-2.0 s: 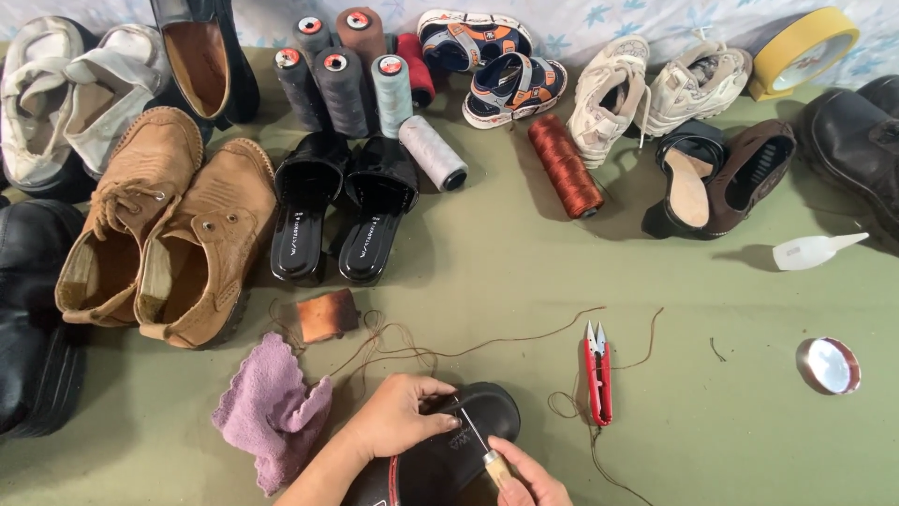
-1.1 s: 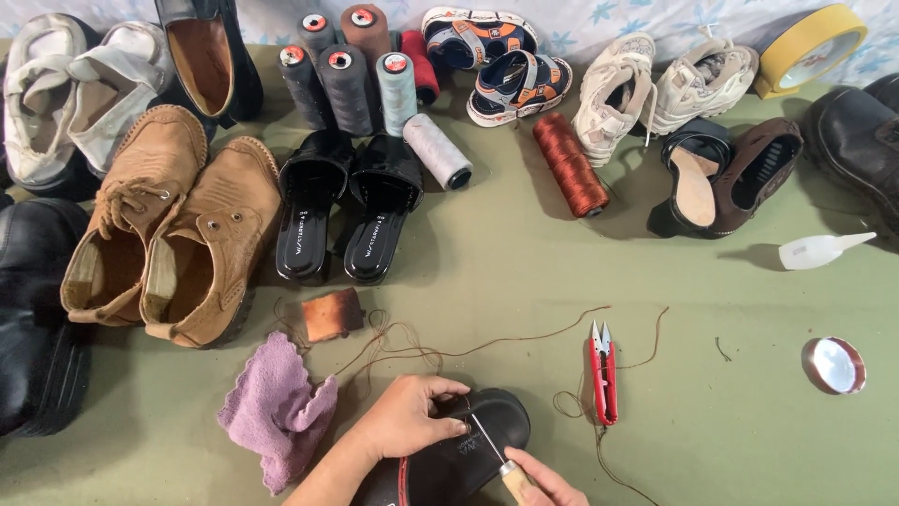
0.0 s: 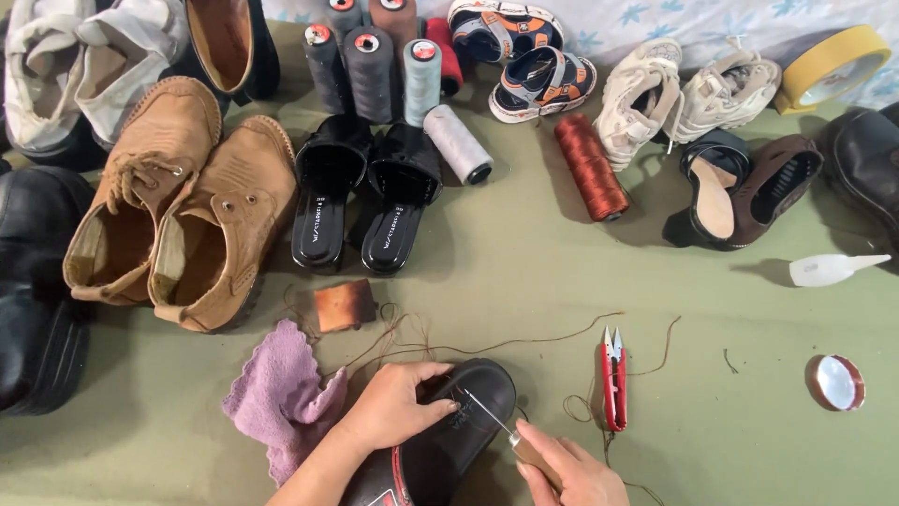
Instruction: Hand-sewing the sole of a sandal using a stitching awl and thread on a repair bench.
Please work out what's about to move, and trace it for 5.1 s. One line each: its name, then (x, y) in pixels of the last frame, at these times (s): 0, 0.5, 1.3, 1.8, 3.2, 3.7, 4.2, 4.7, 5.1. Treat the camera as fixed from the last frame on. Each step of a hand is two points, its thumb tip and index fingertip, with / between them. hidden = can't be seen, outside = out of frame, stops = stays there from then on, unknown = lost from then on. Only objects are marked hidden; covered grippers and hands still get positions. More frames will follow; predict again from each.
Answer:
wooden-handled stitching awl: (520, 444) (516, 441) (516, 444) (532, 464) (528, 451) (530, 448) (527, 450) (526, 446) (583, 438)
black slide sandal with red-trimmed strap: (435, 441) (434, 444) (433, 442) (441, 444) (461, 451) stops
brown stitching thread: (457, 389) (457, 389) (457, 396) (465, 400) (475, 398) (476, 399) (471, 395) (474, 394) (470, 405)
left hand: (451, 405)/(459, 374) (452, 406)/(458, 374) (452, 406)/(460, 375) (456, 405)/(457, 374) (472, 394)/(467, 399) (475, 398)/(469, 404) (469, 400)/(467, 404) (465, 406)/(465, 411) (456, 403)/(465, 412)
right hand: (529, 463)/(523, 423) (527, 460)/(520, 420) (527, 465)/(518, 422) (541, 487)/(532, 440) (528, 473)/(527, 432) (530, 468)/(531, 427) (528, 473)/(528, 431) (526, 470)/(526, 427) (582, 463)/(581, 420)

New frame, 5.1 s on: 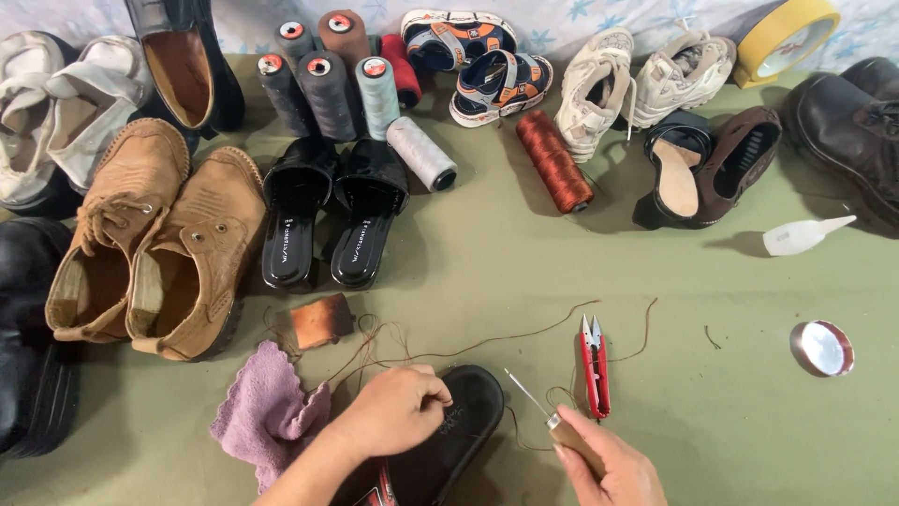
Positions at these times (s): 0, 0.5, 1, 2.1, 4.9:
wooden-handled stitching awl: (558, 426) (554, 395) (552, 411) (563, 380) (563, 380)
left hand: (434, 404)/(445, 412) (405, 407)/(418, 415) (425, 395)/(447, 409) (439, 405)/(449, 404) (381, 446)/(401, 412)
right hand: (562, 451)/(559, 409) (558, 418)/(557, 382) (549, 432)/(558, 404) (461, 403)/(464, 408) unknown

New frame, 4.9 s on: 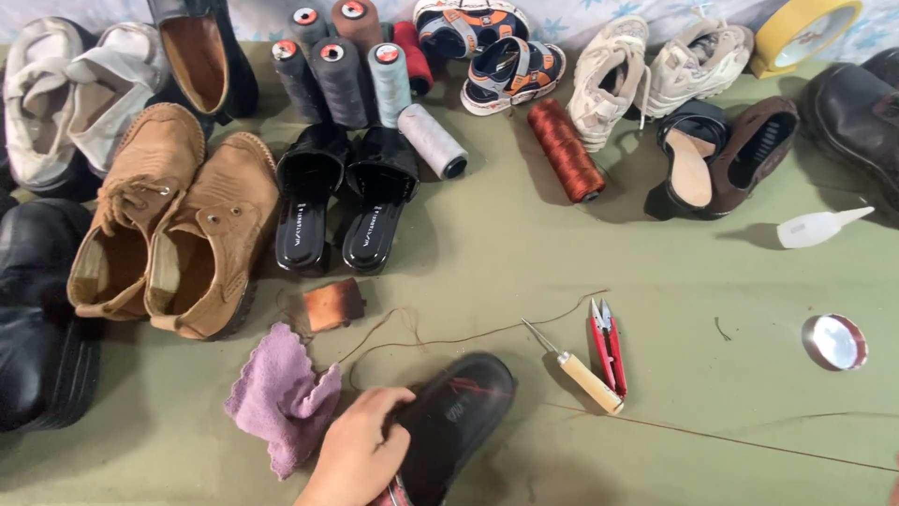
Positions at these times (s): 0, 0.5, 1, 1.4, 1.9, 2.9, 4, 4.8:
black slide sandal with red-trimmed strap: (438, 433) (424, 434) (424, 434) (427, 423) (426, 421) (432, 420) (425, 417) (433, 414)
brown stitching thread: hidden (648, 449) (453, 379) (454, 382) (447, 375) (451, 389) (449, 379) (461, 379)
left hand: (392, 433)/(412, 400) (401, 397)/(407, 397) (440, 359)/(436, 374) (425, 337)/(427, 352) (410, 320)/(401, 317) (440, 332)/(437, 346) (303, 392)/(335, 379) (308, 388)/(327, 370)

